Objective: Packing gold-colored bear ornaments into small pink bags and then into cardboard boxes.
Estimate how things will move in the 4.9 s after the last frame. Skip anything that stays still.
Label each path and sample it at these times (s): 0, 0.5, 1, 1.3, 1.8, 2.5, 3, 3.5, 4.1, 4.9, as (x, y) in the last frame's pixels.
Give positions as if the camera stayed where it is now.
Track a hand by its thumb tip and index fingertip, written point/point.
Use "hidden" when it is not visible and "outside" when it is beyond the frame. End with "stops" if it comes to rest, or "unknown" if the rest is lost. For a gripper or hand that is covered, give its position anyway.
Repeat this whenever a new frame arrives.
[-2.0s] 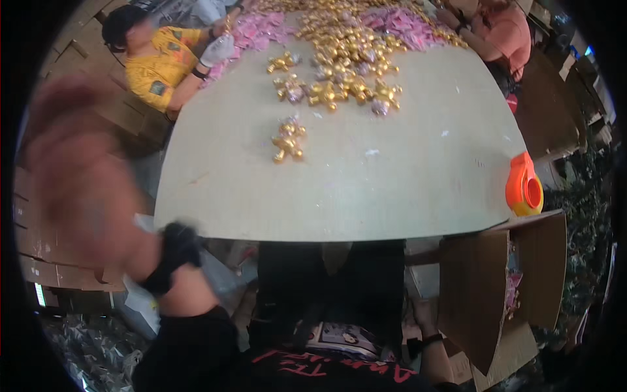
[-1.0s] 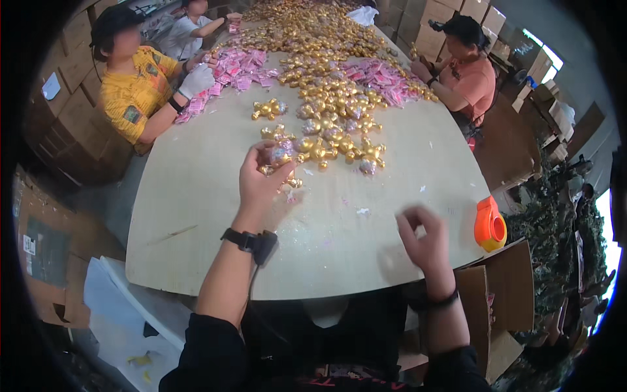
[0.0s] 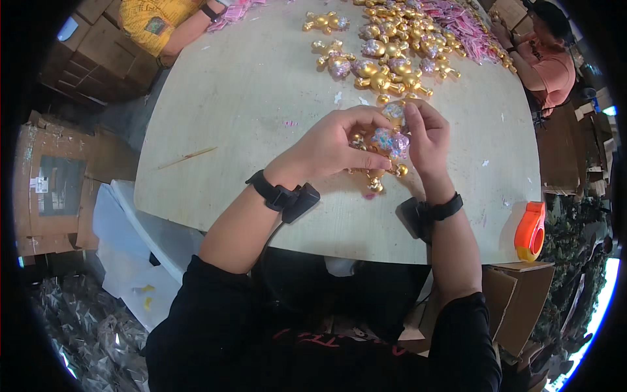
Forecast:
gold bear ornament with glitter hat: (380, 155) (379, 153) (382, 159) (370, 144) (355, 113) (345, 110) (348, 116) (352, 119) (365, 130) (368, 156)
gold bear ornament with glitter hat: (394, 116) (372, 113) (379, 120) (359, 108) (339, 75) (300, 67) (303, 67) (312, 80) (350, 95) (366, 117)
bunch of pink tags with strings: hidden hidden (477, 49) (480, 42) (411, 146) (408, 137) (391, 128) (399, 134) (416, 142) (414, 144)
left hand: (386, 168)/(391, 134) (392, 165)/(386, 120) (397, 170)/(394, 127) (386, 157)/(374, 113) (368, 126)/(351, 87) (322, 99)/(311, 71) (321, 99)/(309, 73) (327, 118)/(313, 80) (376, 144)/(366, 105) (374, 171)/(379, 126)
right hand: (410, 103)/(398, 111) (473, 56)/(476, 60) (473, 64)/(472, 51) (491, 43)/(495, 39) (433, 117)/(423, 107) (439, 92)/(439, 90) (418, 95)/(411, 94) (432, 90)/(425, 87) (430, 115)/(424, 95) (421, 121)/(416, 108)

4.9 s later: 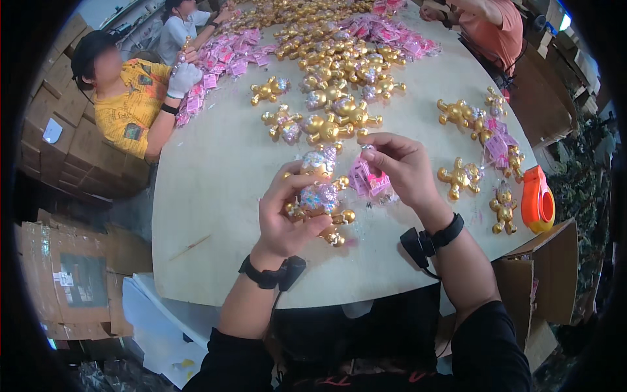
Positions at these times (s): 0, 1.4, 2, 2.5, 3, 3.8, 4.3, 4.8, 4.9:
gold bear ornament with glitter hat: (321, 209) (322, 226) (325, 230) (329, 218) (326, 206) (288, 180) (273, 175) stops
gold bear ornament with glitter hat: (318, 171) (331, 192) (338, 199) (343, 203) (341, 227) (314, 204) (308, 198) stops
bunch of pink tags with strings: (370, 177) (372, 153) (369, 162) (367, 168) (358, 192) (354, 172) (350, 189) (344, 186) (344, 184)
left hand: (330, 220)/(322, 178) (328, 239)/(324, 203) (332, 242)/(330, 209) (340, 229)/(332, 199) (342, 213)/(325, 185) (285, 170)/(277, 161) (246, 155)/(264, 163) stops
right hand: (367, 153)/(360, 143) (352, 178)/(348, 176) (349, 182)/(358, 190) (349, 177)/(355, 189) (345, 180)/(353, 186) (340, 181)/(344, 197) (342, 186)/(330, 178) (347, 188)/(339, 181) (345, 193)/(341, 187)

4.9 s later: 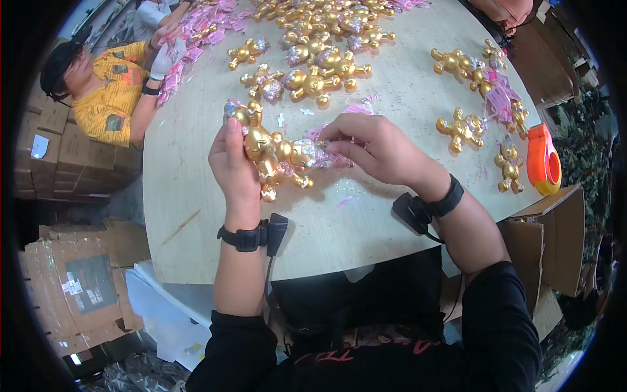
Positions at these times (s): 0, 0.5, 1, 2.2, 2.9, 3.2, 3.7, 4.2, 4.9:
gold bear ornament with glitter hat: (257, 140) (261, 138) (269, 136) (290, 145) (283, 142) (283, 143) (288, 145) (292, 147) (258, 135)
gold bear ornament with glitter hat: (294, 162) (292, 172) (295, 174) (300, 183) (299, 178) (298, 178) (302, 179) (302, 180) (285, 158)
left hand: (226, 119)/(247, 127) (238, 116)/(259, 122) (252, 116)/(267, 126) (289, 126)/(286, 125) (272, 115)/(279, 130) (274, 118)/(281, 127) (279, 121)/(283, 125) (288, 121)/(285, 123) (234, 114)/(251, 119)
right hand: (334, 150)/(330, 143) (335, 162)/(331, 153) (339, 161)/(335, 157) (337, 175)/(339, 168) (341, 166)/(340, 167) (338, 168)/(343, 171) (341, 167)/(342, 171) (339, 169)/(342, 170) (364, 97)/(355, 93)

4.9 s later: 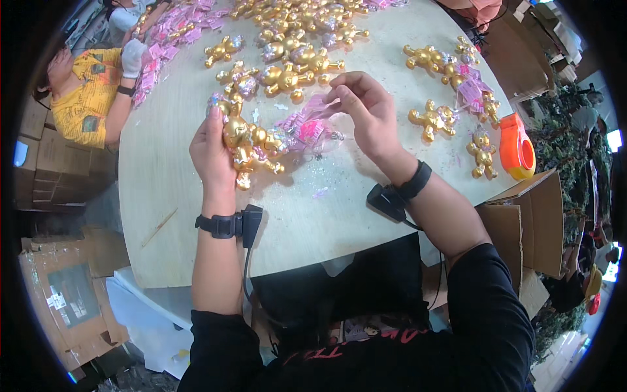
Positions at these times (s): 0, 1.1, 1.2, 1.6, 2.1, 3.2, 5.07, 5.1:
gold bear ornament with glitter hat: (234, 129) (158, 138) (174, 131) (202, 126) (181, 124) (301, 146) (244, 114) (241, 114)
gold bear ornament with glitter hat: (261, 153) (194, 144) (213, 141) (232, 157) (240, 150) stops
bunch of pink tags with strings: (310, 128) (298, 89) (317, 84) (314, 107) (319, 116) (327, 116) (301, 126) (299, 127)
left hand: (211, 108)/(227, 114) (136, 134)/(159, 115) (148, 125)/(166, 112) (188, 116)/(187, 116) (165, 126)/(153, 117) (297, 154)/(300, 141) (242, 121)/(244, 105) (236, 121)/(239, 104)
right hand: (338, 89)/(329, 87) (389, 49)/(381, 47) (401, 46)/(391, 40) (345, 52)/(338, 46) (322, 74)/(317, 89) (333, 91)/(340, 122) (336, 92)/(328, 83) (335, 97)/(325, 85)

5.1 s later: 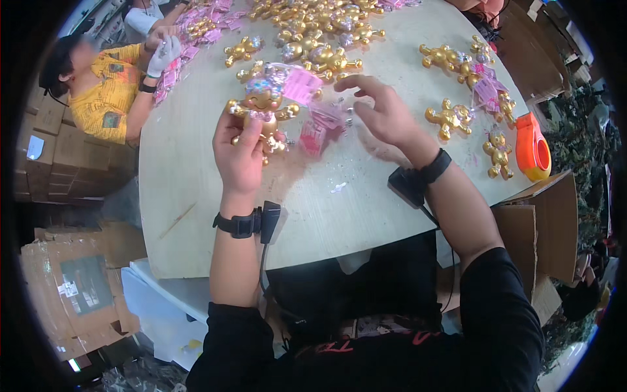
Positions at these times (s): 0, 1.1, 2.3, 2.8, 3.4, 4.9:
gold bear ornament with glitter hat: (263, 108) (275, 135) (324, 179) stops
bunch of pink tags with strings: (319, 123) (303, 131) (342, 136) (333, 138) (323, 130) (332, 128)
left hand: (257, 116)/(260, 100) (250, 169)/(263, 123) (316, 139)/(315, 120) (319, 135)/(321, 124) (276, 117)/(283, 111) (255, 80)/(246, 70)
right hand: (354, 95)/(344, 84) (326, 106)/(311, 145) (328, 123)/(318, 109) (327, 145)/(315, 111) (333, 116)/(326, 106) (344, 81)/(331, 93)

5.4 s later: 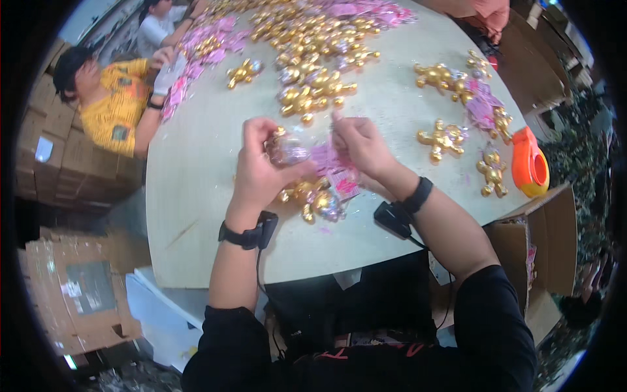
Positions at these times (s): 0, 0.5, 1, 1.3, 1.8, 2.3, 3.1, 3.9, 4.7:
bunch of pink tags with strings: (331, 160) (334, 161) (331, 152) (332, 150) (331, 147) (330, 151) (324, 151) (318, 137) (325, 146)
gold bear ornament with glitter hat: (284, 148) (314, 164) (315, 161) (320, 162) (325, 166) (321, 166) (249, 134) hidden hidden
gold bear ornament with glitter hat: (301, 101) (301, 101) (301, 101) (301, 101) (301, 101) (301, 101) (301, 101) (302, 100) (282, 127)
left hand: (307, 163)/(276, 131) (334, 180)/(306, 158) (333, 174)/(307, 151) (335, 177)/(310, 152) (337, 179)/(313, 160) (330, 179)/(309, 160) (268, 129)/(246, 120) (289, 110)/(307, 97) (276, 131)/(261, 99)
right hand: (332, 115)/(349, 147) (324, 137)/(336, 165) (329, 132)/(338, 164) (331, 132)/(342, 160) (332, 135)/(346, 161) (322, 141)/(341, 165) (354, 121)/(356, 117) (345, 100)/(344, 99) (335, 116)/(328, 120)

